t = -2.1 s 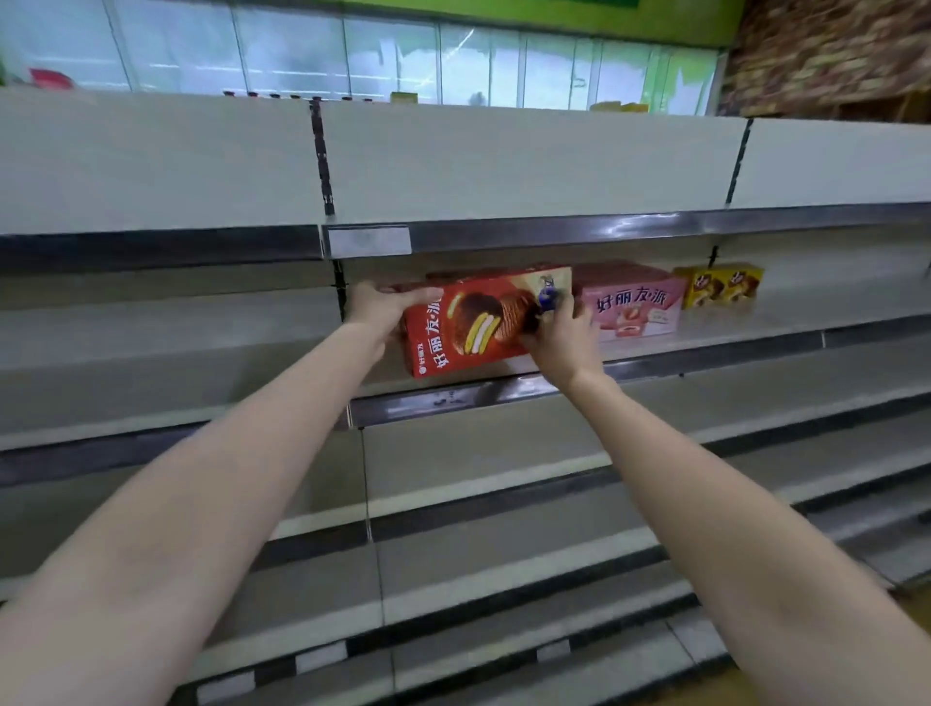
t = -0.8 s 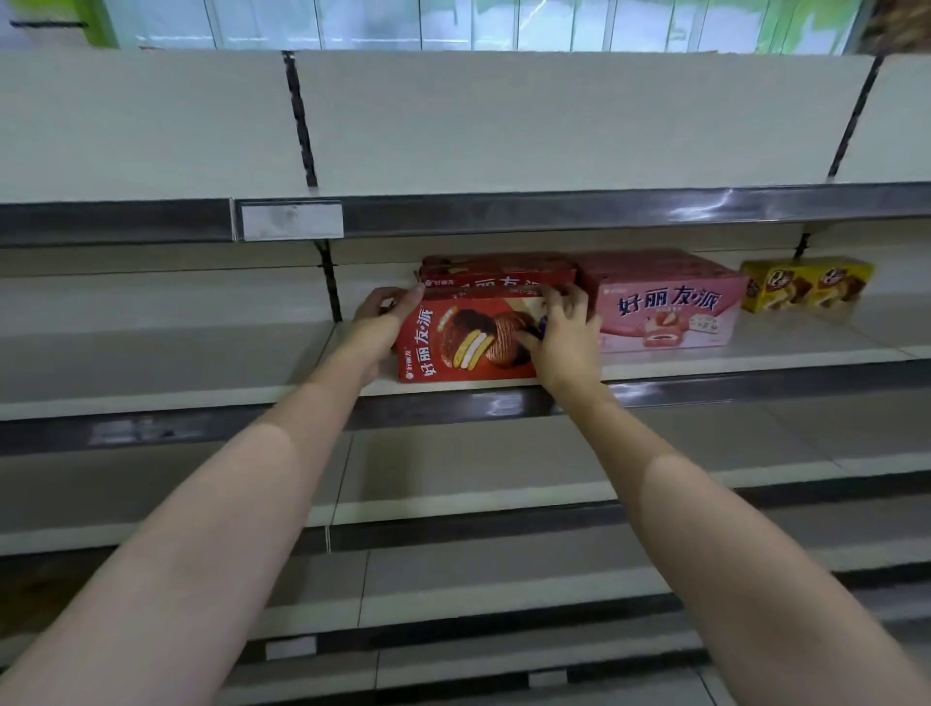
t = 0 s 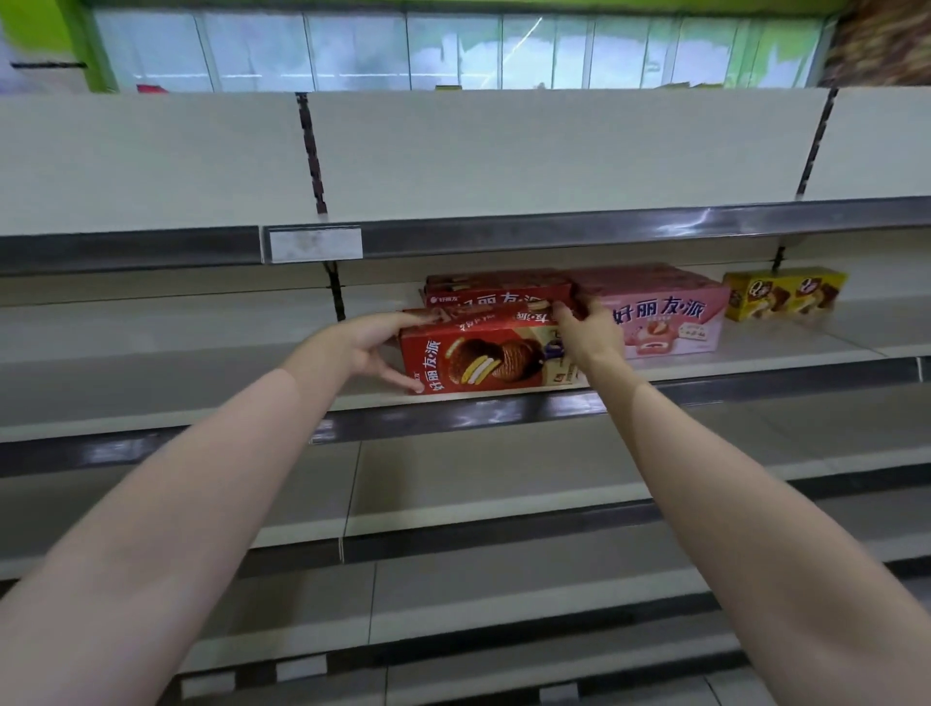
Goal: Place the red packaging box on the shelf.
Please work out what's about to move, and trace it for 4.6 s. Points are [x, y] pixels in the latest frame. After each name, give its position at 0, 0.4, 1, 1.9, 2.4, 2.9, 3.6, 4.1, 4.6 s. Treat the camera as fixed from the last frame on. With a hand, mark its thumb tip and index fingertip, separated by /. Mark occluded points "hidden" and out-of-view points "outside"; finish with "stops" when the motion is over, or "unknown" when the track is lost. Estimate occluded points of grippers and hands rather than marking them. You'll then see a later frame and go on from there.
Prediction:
red Choco Pie box: [490, 354] [465, 339] [466, 343] [416, 414] [486, 332] [503, 344] [500, 331] [508, 327] [498, 331]
left hand: [442, 320]/[425, 327] [397, 314]/[398, 316] [406, 343]/[385, 312] [467, 318]/[449, 308] [455, 316]/[431, 304] [475, 350]/[461, 302] [478, 329]/[469, 284] [482, 317]/[484, 300] [565, 381]/[566, 383]
right hand: [558, 301]/[575, 298] [549, 321]/[567, 322] [545, 316]/[555, 313] [454, 347]/[465, 331] [548, 297]/[549, 298] [541, 335]/[563, 307] [538, 319]/[578, 293] [564, 328]/[577, 295] [614, 390]/[624, 378]

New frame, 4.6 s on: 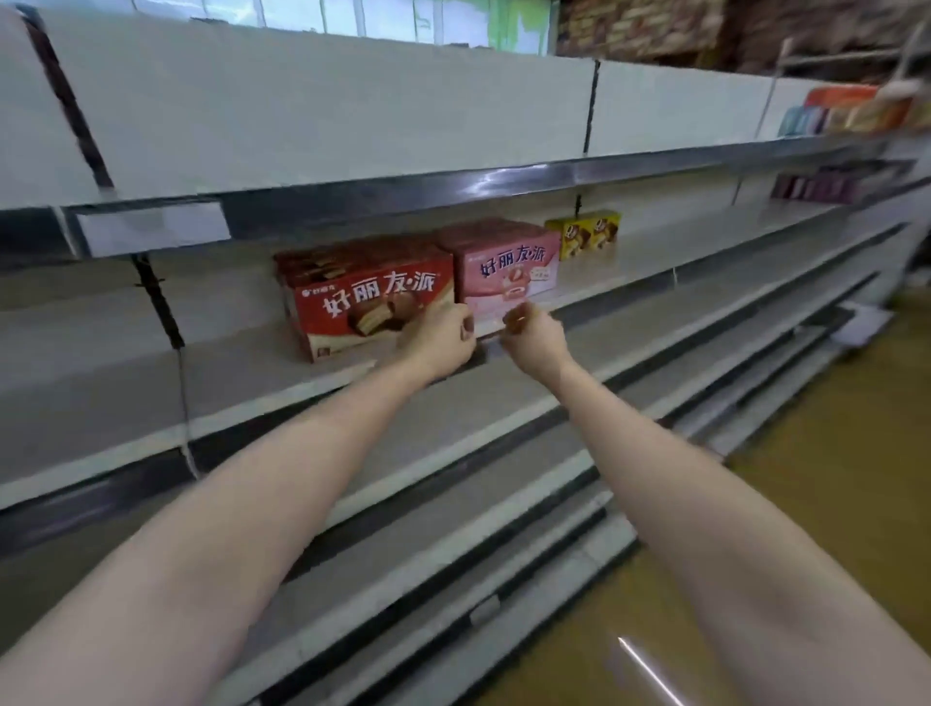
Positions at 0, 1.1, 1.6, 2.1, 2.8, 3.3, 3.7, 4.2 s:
red Choco Pie box: hidden outside outside outside outside outside [656, 586] [316, 520]
left hand: [468, 338]/[469, 339] outside outside outside outside [920, 675]/[850, 621] [579, 582]/[507, 549] [229, 548]/[165, 557]
right hand: [508, 336]/[512, 324] outside outside outside outside outside [730, 628]/[749, 622] [404, 545]/[441, 516]

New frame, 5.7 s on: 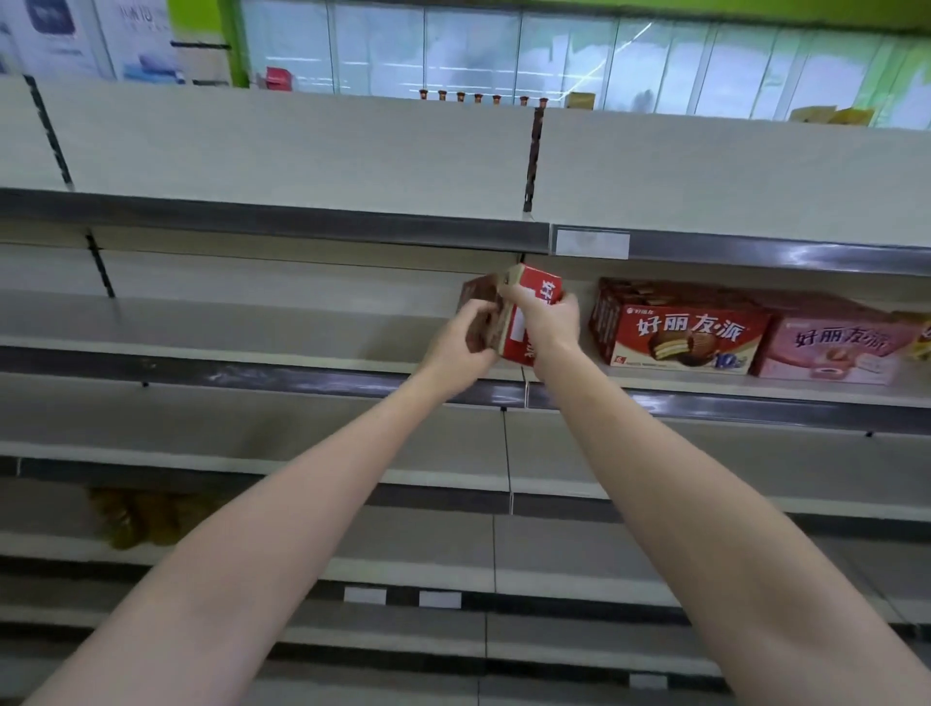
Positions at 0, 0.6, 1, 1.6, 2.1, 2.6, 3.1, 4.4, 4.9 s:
red Choco Pie box: [512, 311] [525, 328] [505, 311] [485, 308] [467, 308] [469, 299] [450, 307] [695, 354] [559, 341]
left hand: [504, 354]/[503, 317] [485, 328]/[467, 313] [426, 266]/[464, 291] [423, 298]/[430, 296] [416, 285]/[421, 299] [432, 306]/[436, 311] [436, 301]/[436, 312] [645, 359]/[620, 344] [509, 342]/[510, 329]
right hand: [499, 289]/[534, 296] [562, 317]/[575, 301] [554, 322]/[554, 287] [542, 303]/[536, 301] [525, 285]/[518, 296] [467, 307]/[472, 311] [485, 293]/[483, 303] [741, 351]/[754, 334] [599, 333]/[637, 327]

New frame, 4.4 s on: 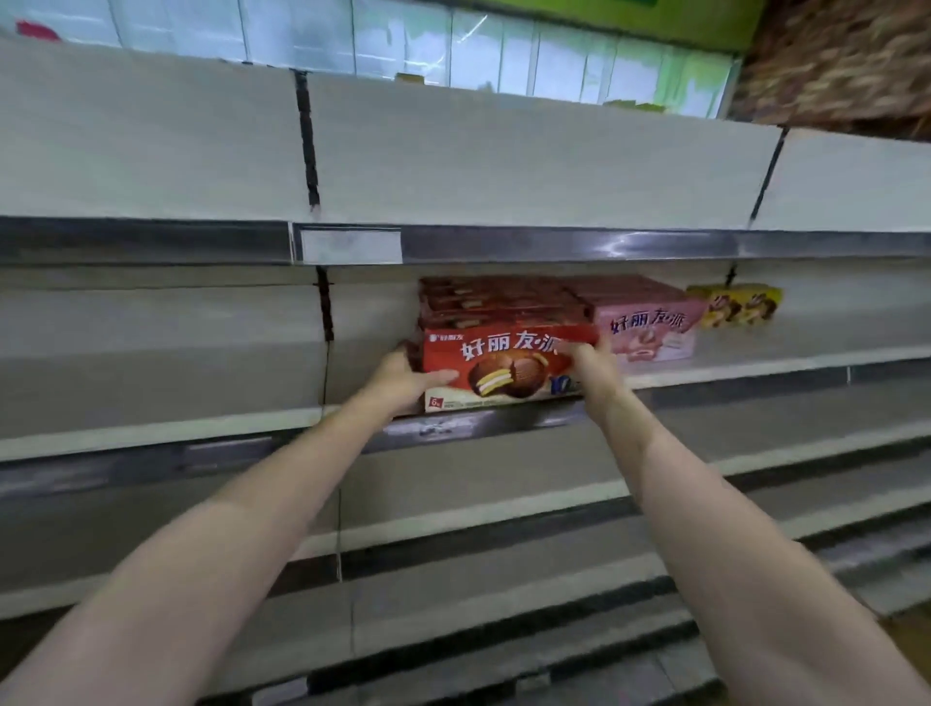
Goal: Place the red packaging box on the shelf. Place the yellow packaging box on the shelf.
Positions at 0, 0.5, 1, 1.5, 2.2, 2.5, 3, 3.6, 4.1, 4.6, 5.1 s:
red Choco Pie box: [508, 365] [350, 369] [321, 348] [340, 320] stops
left hand: [460, 376]/[436, 359] [289, 380]/[293, 361] [267, 354]/[259, 329] [282, 330]/[269, 328] [302, 348]/[308, 348] [390, 361]/[397, 361] [605, 687]/[607, 697] outside outside outside outside
right hand: [558, 351]/[568, 331] [406, 351]/[456, 336] [378, 332]/[405, 322] [347, 320]/[394, 311] [368, 343]/[374, 336] [427, 370]/[421, 363] outside unknown

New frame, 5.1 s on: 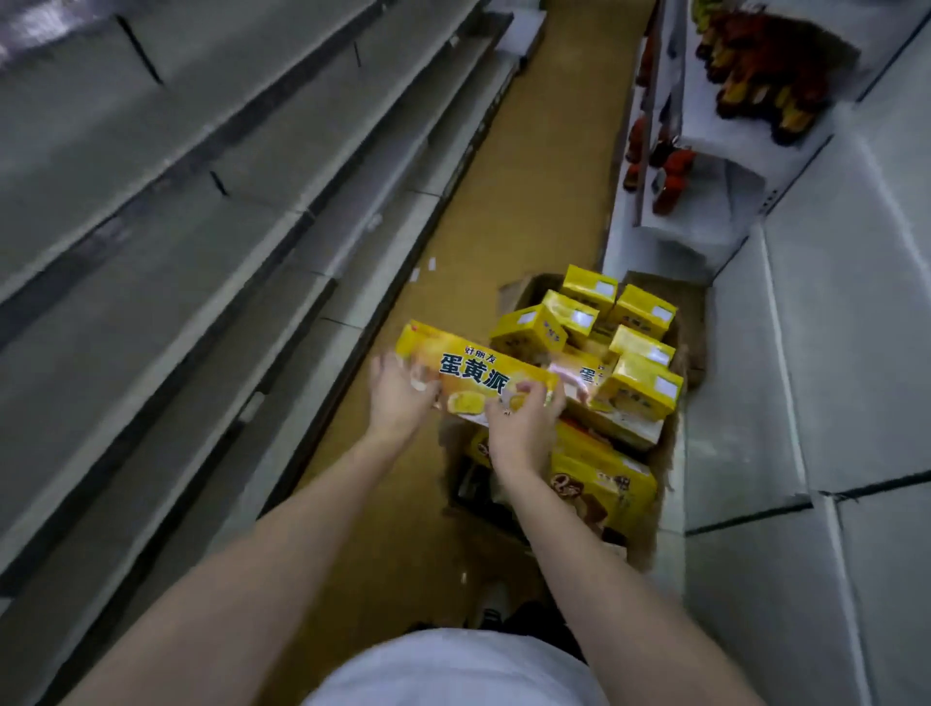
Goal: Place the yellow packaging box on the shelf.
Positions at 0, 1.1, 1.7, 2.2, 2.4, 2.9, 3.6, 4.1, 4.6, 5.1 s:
yellow egg-yolk pie box: [476, 376] outside outside outside outside hidden hidden hidden hidden hidden
left hand: [443, 382]/[413, 367] outside outside outside outside unknown
right hand: [490, 398]/[512, 392] outside outside outside outside outside outside outside outside outside

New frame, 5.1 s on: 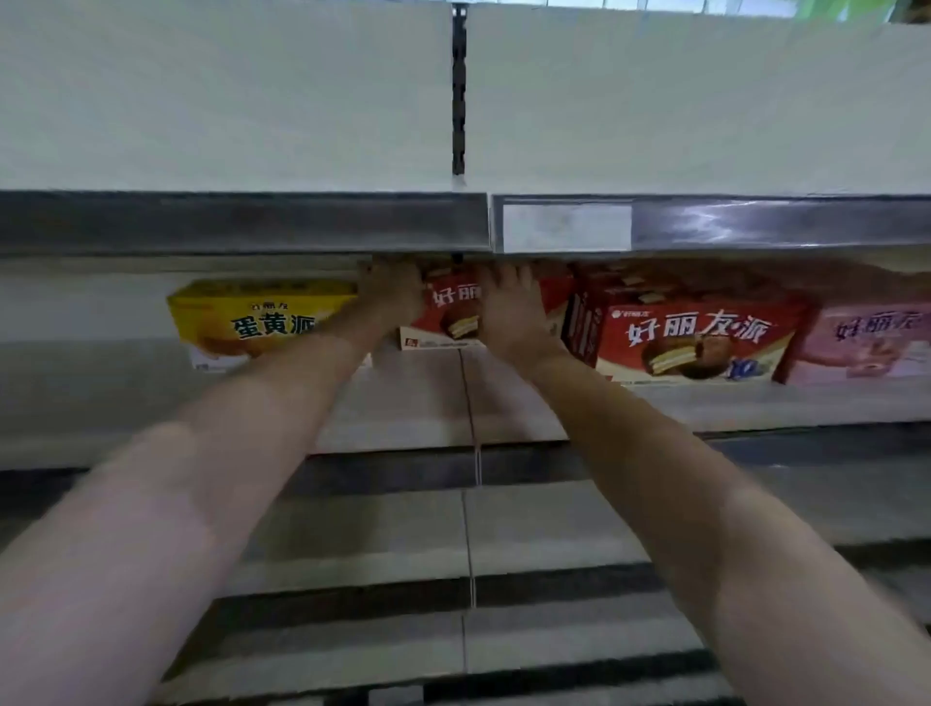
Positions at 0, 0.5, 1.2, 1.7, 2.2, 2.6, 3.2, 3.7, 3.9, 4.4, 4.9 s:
red Choco Pie box: [477, 304] [482, 317] [474, 358] [491, 378] [584, 402] [594, 445] [537, 416] [690, 381] [716, 368] [722, 366] [748, 373]
left hand: [425, 295]/[416, 285] [457, 329]/[433, 294] [429, 370]/[435, 349] [455, 384]/[455, 299] [598, 413]/[634, 326] [593, 411]/[653, 372] [562, 341]/[524, 321] [674, 366]/[638, 322] [711, 347]/[686, 320] [679, 387]/[679, 299] [628, 343]/[623, 313]
right hand: [482, 316]/[487, 266] [489, 319]/[485, 268] [452, 323]/[500, 321] [550, 347]/[559, 321] [654, 332]/[655, 326] [643, 387]/[607, 317] [604, 412]/[558, 343] [742, 382]/[728, 300] [772, 367]/[764, 291] [763, 382]/[758, 299] [697, 356]/[664, 309]

